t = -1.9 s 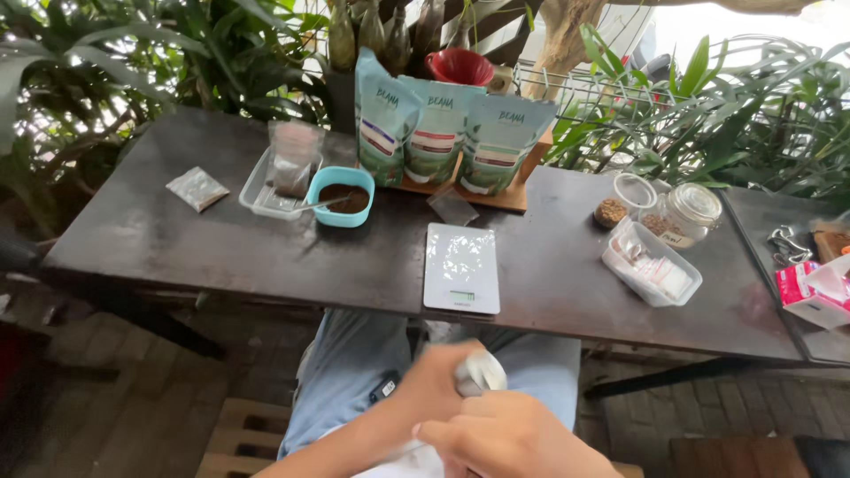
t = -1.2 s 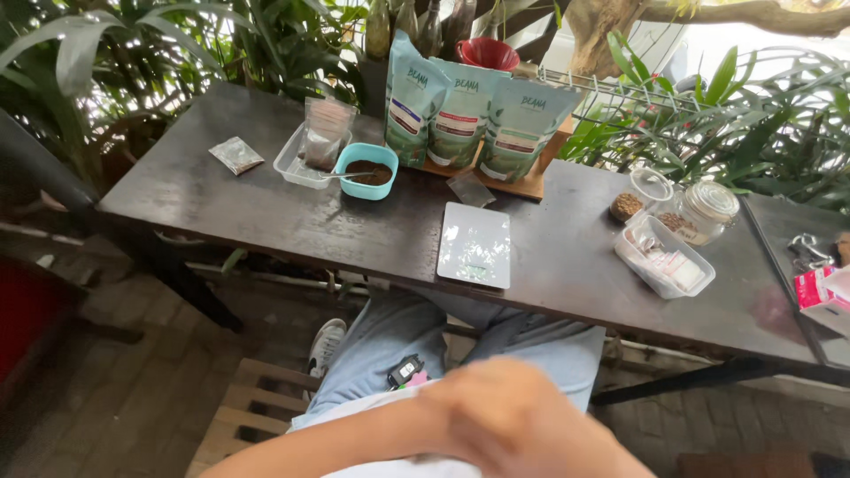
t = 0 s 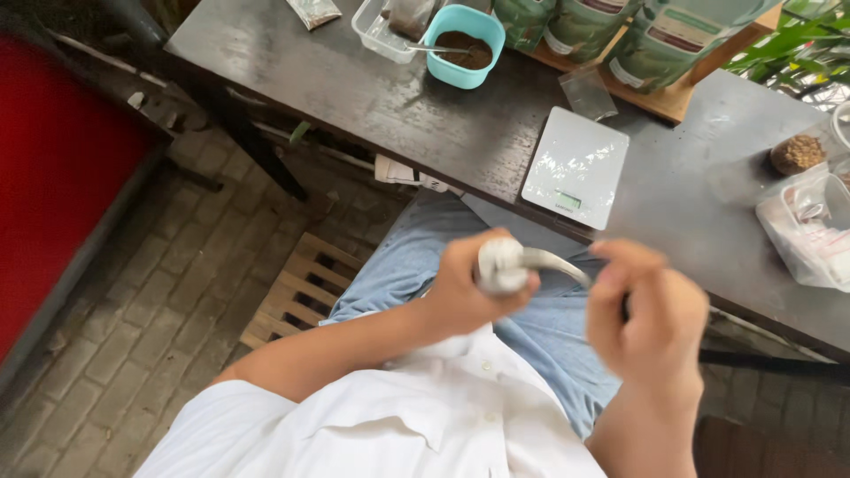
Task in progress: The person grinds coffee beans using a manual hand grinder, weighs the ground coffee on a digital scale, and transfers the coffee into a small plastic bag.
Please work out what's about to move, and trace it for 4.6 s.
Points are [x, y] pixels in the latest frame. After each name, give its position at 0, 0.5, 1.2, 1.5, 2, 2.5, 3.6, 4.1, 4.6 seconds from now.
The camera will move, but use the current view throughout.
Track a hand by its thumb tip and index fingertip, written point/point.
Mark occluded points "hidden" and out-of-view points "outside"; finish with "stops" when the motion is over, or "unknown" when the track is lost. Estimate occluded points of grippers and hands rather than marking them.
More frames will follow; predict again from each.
steel hand grinder body: [501, 267] [532, 219] [576, 315] [586, 238] [595, 260] [607, 289] [571, 173] hidden hidden
metal crank handle with black knob: [558, 264] [582, 227] [610, 282] [607, 222] [599, 268] [593, 307] [607, 185] hidden hidden
left hand: [535, 278]/[511, 274] [544, 242]/[540, 232] [567, 332]/[594, 320] [590, 256]/[579, 236] [565, 303]/[551, 313] [621, 288]/[650, 302] [590, 214]/[578, 200] unknown
right hand: [620, 269]/[613, 273] [606, 278]/[607, 291] [640, 217]/[615, 210] [548, 281]/[535, 270] [540, 251]/[539, 237] [604, 258]/[591, 246] [581, 232]/[570, 230] unknown

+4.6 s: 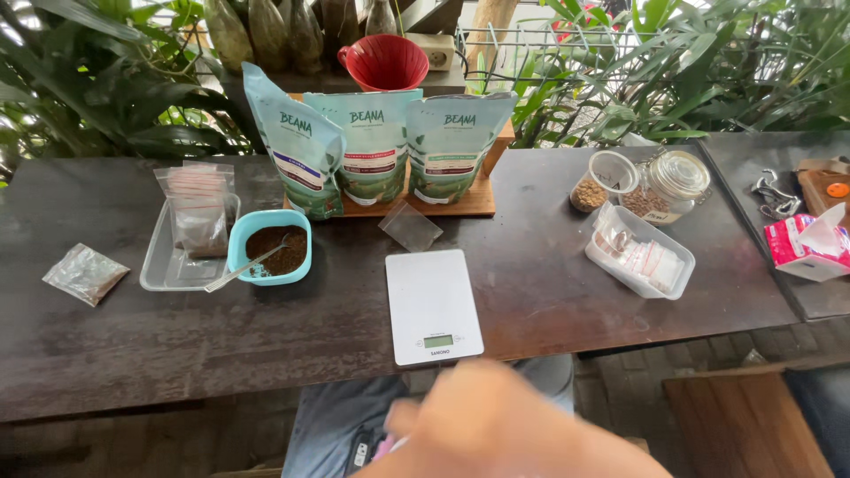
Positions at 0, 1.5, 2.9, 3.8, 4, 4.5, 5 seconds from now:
steel hand grinder body: hidden [444, 410] [392, 363] [392, 365] [413, 392] [474, 470] [440, 437]
metal crank handle with black knob: hidden [478, 360] [424, 355] [424, 353] [440, 373] [482, 425] [477, 386]
left hand: [558, 388]/[549, 392] [470, 445]/[462, 436] [434, 382]/[420, 377] [433, 385]/[417, 378] [461, 442]/[461, 425] [479, 476]/[477, 456] [467, 460]/[453, 438]
right hand: [435, 417]/[443, 414] [495, 329]/[484, 318] [460, 383]/[461, 373] [461, 380]/[466, 391] [451, 375]/[442, 379] [472, 385]/[465, 370] [494, 352]/[472, 339]

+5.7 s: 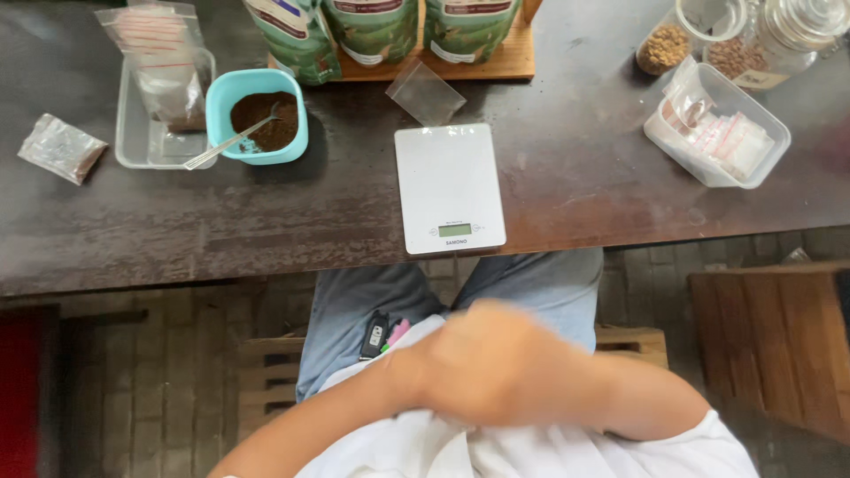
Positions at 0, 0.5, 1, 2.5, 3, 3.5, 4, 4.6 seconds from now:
steel hand grinder body: [481, 364] [501, 382] [463, 327] [438, 8] [462, 54] [450, 73] [456, 76] [464, 64]
metal crank handle with black knob: [504, 327] [508, 349] [507, 277] [569, 137] hidden hidden hidden [544, 166]
steel grinder catch cup: hidden hidden hidden [462, 82] [488, 105] [482, 104] [484, 117] [486, 107]
left hand: [498, 360]/[488, 374] [506, 389]/[516, 345] [489, 357]/[479, 340] outside [507, 49]/[518, 18] [496, 61]/[490, 61] [494, 91]/[511, 85] [495, 79]/[521, 39]
right hand: [450, 360]/[428, 356] [487, 305]/[459, 292] [529, 241]/[516, 228] [550, 159]/[572, 125] [475, 141]/[463, 124] [449, 129]/[448, 91] [467, 153]/[450, 106] [470, 126]/[459, 105]

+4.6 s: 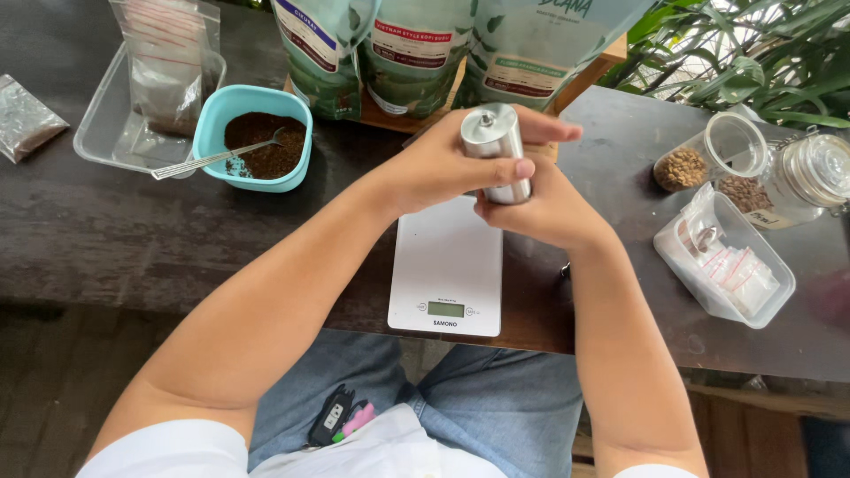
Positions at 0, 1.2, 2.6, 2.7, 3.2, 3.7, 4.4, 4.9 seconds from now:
steel hand grinder body: [493, 139] [454, 103] [461, 117] stops
steel grinder catch cup: [507, 189] [510, 142] [502, 149] [500, 152] [510, 155] [502, 154] stops
left hand: [530, 166]/[563, 131] [461, 83]/[491, 91] [488, 99]/[499, 99] [492, 102]/[500, 103] [505, 114]/[512, 108] [496, 101]/[511, 100] [503, 113]/[510, 100] [491, 108]/[508, 98]
right hand: [483, 202]/[475, 177] [496, 161]/[504, 116] [499, 162]/[497, 109] [503, 167]/[500, 109] [495, 167]/[500, 135] [481, 168]/[497, 142] [485, 168]/[505, 151] [485, 169]/[494, 132]

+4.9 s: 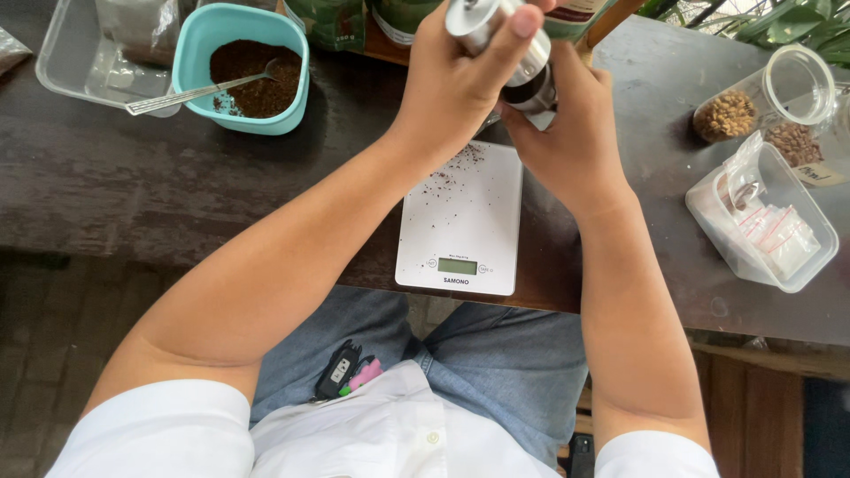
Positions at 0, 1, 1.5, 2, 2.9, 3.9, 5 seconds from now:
steel hand grinder body: [497, 33] [501, 44] [504, 45] [493, 28] outside [455, 46] [447, 75]
steel grinder catch cup: [531, 93] [531, 101] [537, 87] [555, 114] stops
small empty clear zip bag: [476, 108] [476, 108] [476, 108] [476, 108] hidden [522, 40] [599, 16]
left hand: [531, 18]/[548, 12] [558, 55]/[549, 31] [548, 35]/[506, 61] outside/[531, 43] outside/[474, 14] [490, 87]/[448, 33] [526, 343]/[563, 251]
right hand: [509, 108]/[524, 62] [508, 112]/[524, 71] [507, 103]/[533, 66] [550, 142]/[543, 89] [475, 108]/[468, 68] [553, 56]/[554, 57] [623, 25]/[630, 31]

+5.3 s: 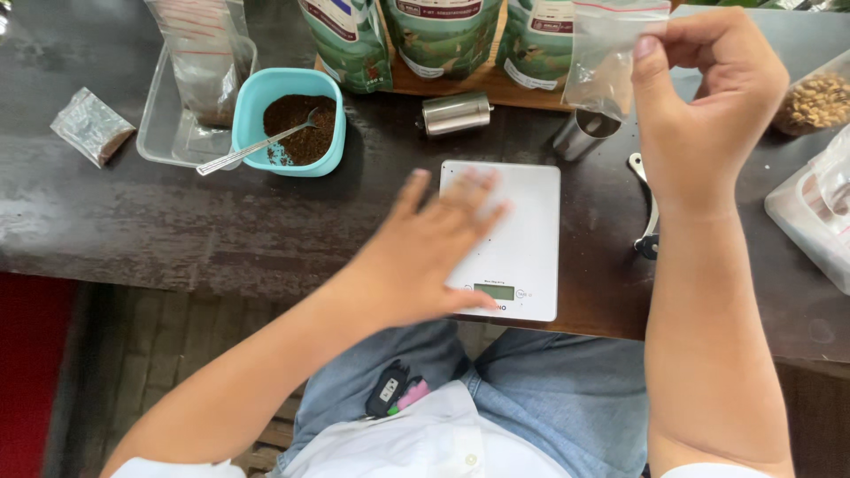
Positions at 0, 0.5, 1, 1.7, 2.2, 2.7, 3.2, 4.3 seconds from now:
small empty clear zip bag: [611, 58] [615, 69] [616, 69] [595, 73] [538, 93] [524, 95] [528, 130] [513, 130]
left hand: [493, 307]/[499, 199] [508, 369]/[520, 267] [538, 349]/[554, 249] [564, 93]/[553, 52] [535, 92]/[534, 91] [533, 104]/[510, 112] [511, 129]/[536, 122] [532, 118]/[517, 105]
right hand: [650, 36]/[655, 41] [648, 38]/[651, 41] [641, 40]/[643, 46] [595, 76]/[607, 76] [566, 90]/[573, 90] [563, 97]/[554, 94] [560, 128]/[550, 132] [563, 126]/[565, 130]

